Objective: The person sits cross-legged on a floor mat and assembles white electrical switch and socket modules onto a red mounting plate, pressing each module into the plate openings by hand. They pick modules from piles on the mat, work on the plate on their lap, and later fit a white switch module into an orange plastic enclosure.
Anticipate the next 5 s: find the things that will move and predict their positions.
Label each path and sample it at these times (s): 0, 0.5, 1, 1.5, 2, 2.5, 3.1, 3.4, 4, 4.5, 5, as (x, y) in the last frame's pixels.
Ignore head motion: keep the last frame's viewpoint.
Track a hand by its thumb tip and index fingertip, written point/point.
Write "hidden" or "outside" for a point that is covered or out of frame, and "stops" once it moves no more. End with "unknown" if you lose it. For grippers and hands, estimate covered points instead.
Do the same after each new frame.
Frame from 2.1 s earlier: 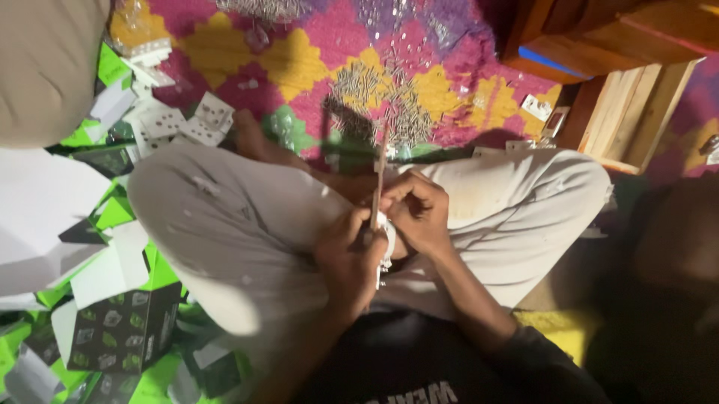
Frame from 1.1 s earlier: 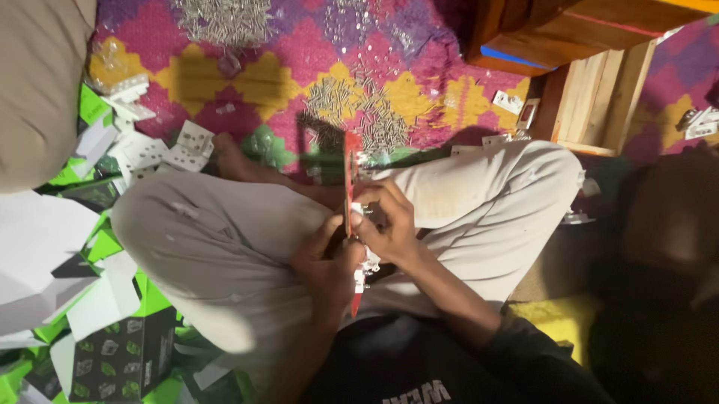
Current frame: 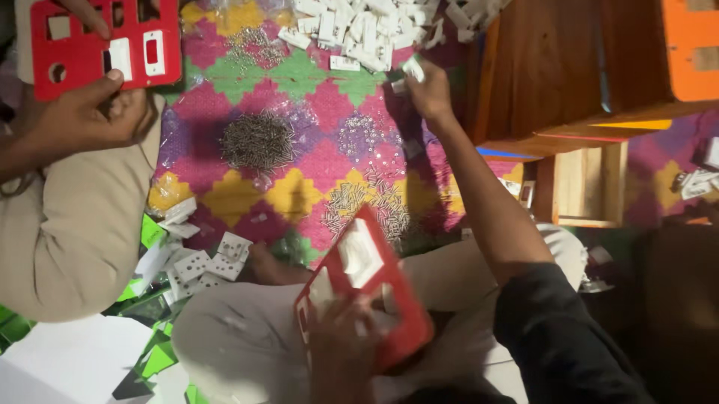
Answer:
red mounting plate: (362, 297) (380, 336) (379, 338) (380, 334) (381, 334) (381, 335) (383, 328) (384, 328) (382, 334) (385, 335) (388, 334)
white switch module: (413, 70) (442, 279) (436, 357) (438, 358) (434, 349) (433, 349) (436, 341) (440, 340) (435, 347) stops
white switch module: hidden (468, 268) (457, 350) (478, 272) (425, 179) stops
small metal screw: hidden hidden hidden hidden hidden hidden hidden (456, 255) (450, 342) (438, 337) hidden
left hand: (380, 339)/(380, 323) (413, 379)/(426, 350) (430, 363)/(429, 343) (427, 351)/(426, 353) (442, 373)/(430, 329) (434, 369)/(422, 334) (437, 364)/(427, 327) (441, 360)/(431, 325) (436, 370)/(426, 337) stops
right hand: (403, 78)/(401, 75) (454, 282)/(451, 277) (437, 351)/(447, 341) (462, 282)/(470, 257) (406, 213)/(399, 200) (406, 218)/(402, 207) (414, 214)/(421, 212) (457, 259)/(464, 251) (457, 340)/(450, 332) (446, 342)/(443, 333) (439, 345)/(440, 338)

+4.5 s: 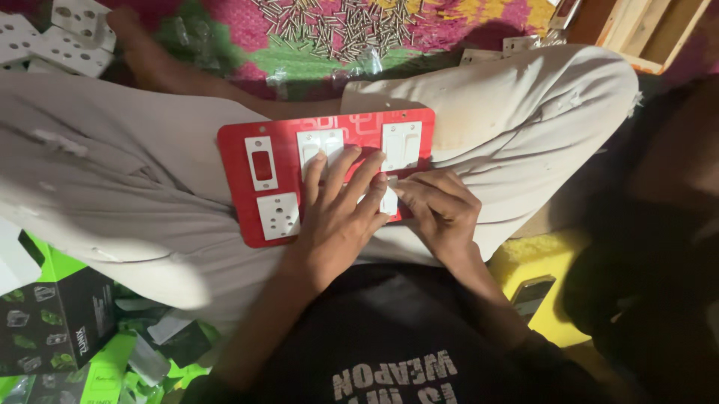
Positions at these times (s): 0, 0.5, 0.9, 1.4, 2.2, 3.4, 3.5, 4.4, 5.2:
red mounting plate: (326, 176) (330, 176) (326, 175) (320, 170) (321, 167) stops
white switch module: (389, 198) (388, 195) (389, 188) (382, 185) (377, 180) (388, 173) (388, 172) (382, 176) (381, 177)
left hand: (385, 218)/(379, 179) (388, 219)/(380, 181) (380, 207)/(378, 176) (370, 201)/(371, 172) (353, 198)/(371, 161) (376, 203)/(397, 178) (376, 204)/(394, 180) (376, 206)/(385, 188) (377, 208)/(386, 188)
right hand: (400, 190)/(399, 179) (391, 193)/(394, 184) (387, 207)/(392, 189) (382, 203)/(386, 194) (399, 181)/(420, 127) (385, 165)/(408, 102) (387, 164)/(408, 105) (386, 168)/(403, 110) (379, 168)/(400, 112)

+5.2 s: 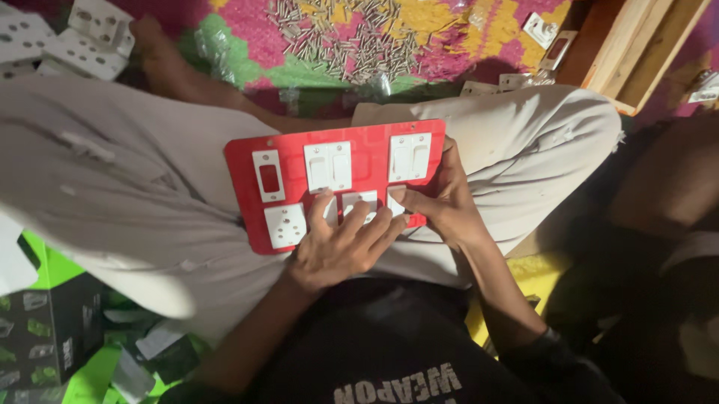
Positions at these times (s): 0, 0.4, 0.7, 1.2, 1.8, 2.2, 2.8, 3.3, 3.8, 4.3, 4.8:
red mounting plate: (335, 186) (335, 185) (330, 184) (322, 169) (319, 182) (328, 184) (335, 186) (336, 185) (349, 206) (267, 152) (297, 132)
white switch module: (395, 202) (395, 203) (392, 204) (381, 197) (381, 196) (389, 201) (393, 204) (396, 201) (402, 250) (208, 144) (266, 122)
left hand: (389, 231)/(399, 213) (384, 230)/(397, 213) (376, 230)/(393, 210) (390, 206)/(390, 206) (363, 225)/(380, 210) (379, 231)/(395, 212) (387, 231)/(394, 214) (389, 227)/(396, 211) (381, 242)/(397, 219) (246, 199)/(237, 166) (284, 177)/(277, 127)
right hand: (395, 194)/(417, 144) (398, 198)/(412, 143) (389, 192)/(407, 137) (379, 188)/(397, 122) (380, 189)/(396, 126) (387, 190)/(405, 138) (392, 197)/(408, 141) (397, 189)/(414, 139) (474, 92)/(462, 98) outside outside

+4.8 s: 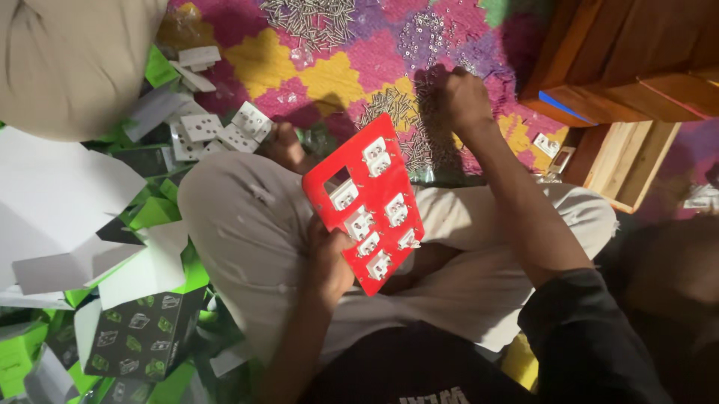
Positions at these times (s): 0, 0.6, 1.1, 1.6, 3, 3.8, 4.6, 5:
red mounting plate: (365, 204) (397, 211) (423, 228) (427, 227) (433, 228) stops
white switch module: (344, 195) (384, 206) (414, 214) (416, 212) (423, 212) (420, 210) (421, 214) (425, 216)
left hand: (350, 236)/(350, 199) (377, 250)/(383, 229) (402, 255)/(413, 233) (407, 252)/(419, 237) (413, 254)/(424, 233) (406, 251)/(415, 232) (410, 255)/(421, 233) (415, 257)/(424, 235)
right hand: (439, 91)/(439, 78) (425, 204)/(420, 200) (441, 215)/(435, 210) (440, 213)/(438, 206) (447, 212)/(448, 208) (496, 230)/(451, 225) (492, 239)/(443, 222) (479, 238)/(445, 218)

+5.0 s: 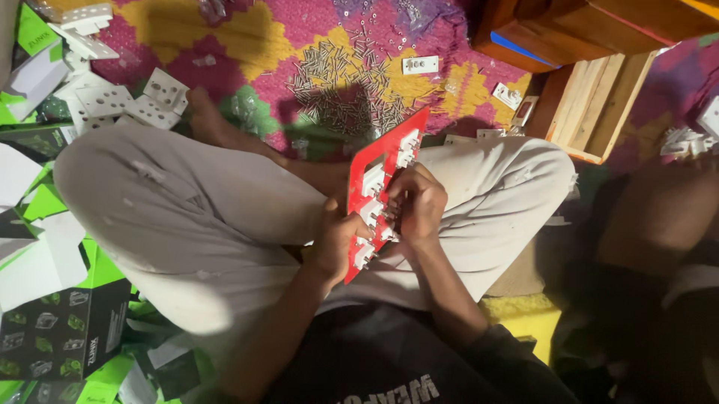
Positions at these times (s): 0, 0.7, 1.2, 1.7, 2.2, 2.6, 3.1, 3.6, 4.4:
red mounting plate: (383, 194) (354, 194) (344, 192) (386, 178) (376, 190) (378, 190) (377, 190) (383, 193) (378, 181)
white switch module: (373, 181) (337, 172) (323, 178) (425, 194) (427, 204) (430, 203) (431, 201) (431, 204) (408, 198)
left hand: (365, 225)/(374, 201) (337, 214)/(350, 189) (342, 221)/(346, 192) (404, 220)/(430, 184) (410, 223)/(425, 202) (415, 222)/(423, 204) (426, 226)/(427, 207) (422, 230)/(424, 223) (387, 238)/(394, 225)
right hand: (424, 199)/(394, 181) (429, 80)/(423, 89) (364, 85)/(360, 82) (523, 118)/(519, 114) (450, 236)/(454, 233) (433, 223)/(433, 216) (427, 228)/(434, 219) (479, 134)/(493, 149) (397, 52)/(399, 44)

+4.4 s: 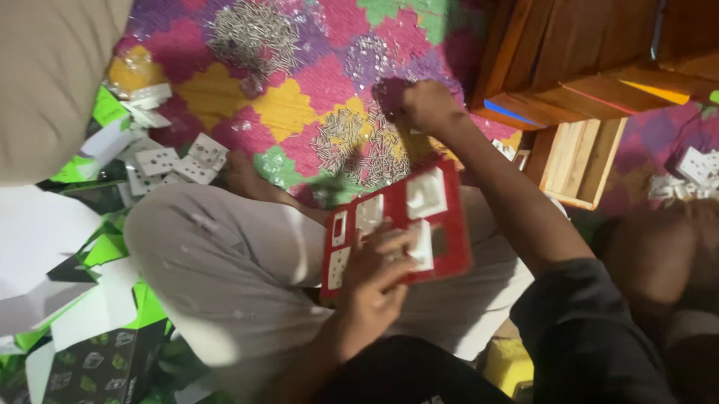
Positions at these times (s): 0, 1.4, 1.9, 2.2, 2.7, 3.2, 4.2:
red mounting plate: (393, 230) (384, 218) (391, 216) (393, 219) (384, 215) (324, 208) (366, 264)
white switch module: (420, 245) (386, 234) (391, 237) (395, 242) (386, 235) (396, 255) (413, 288)
white switch module: (426, 128) (426, 128) (426, 128) (426, 128) (426, 128) (420, 125) (425, 286)
left hand: (402, 282)/(409, 270) (384, 244)/(376, 214) (388, 248)/(381, 220) (391, 251)/(383, 223) (386, 250)/(374, 220) (327, 246)/(298, 212) (422, 315)/(426, 267)
right hand: (403, 115)/(405, 108) (394, 224)/(393, 213) (408, 208)/(404, 202) (409, 222)/(405, 202) (397, 225)/(391, 201) (423, 137)/(426, 117) (429, 297)/(434, 278)

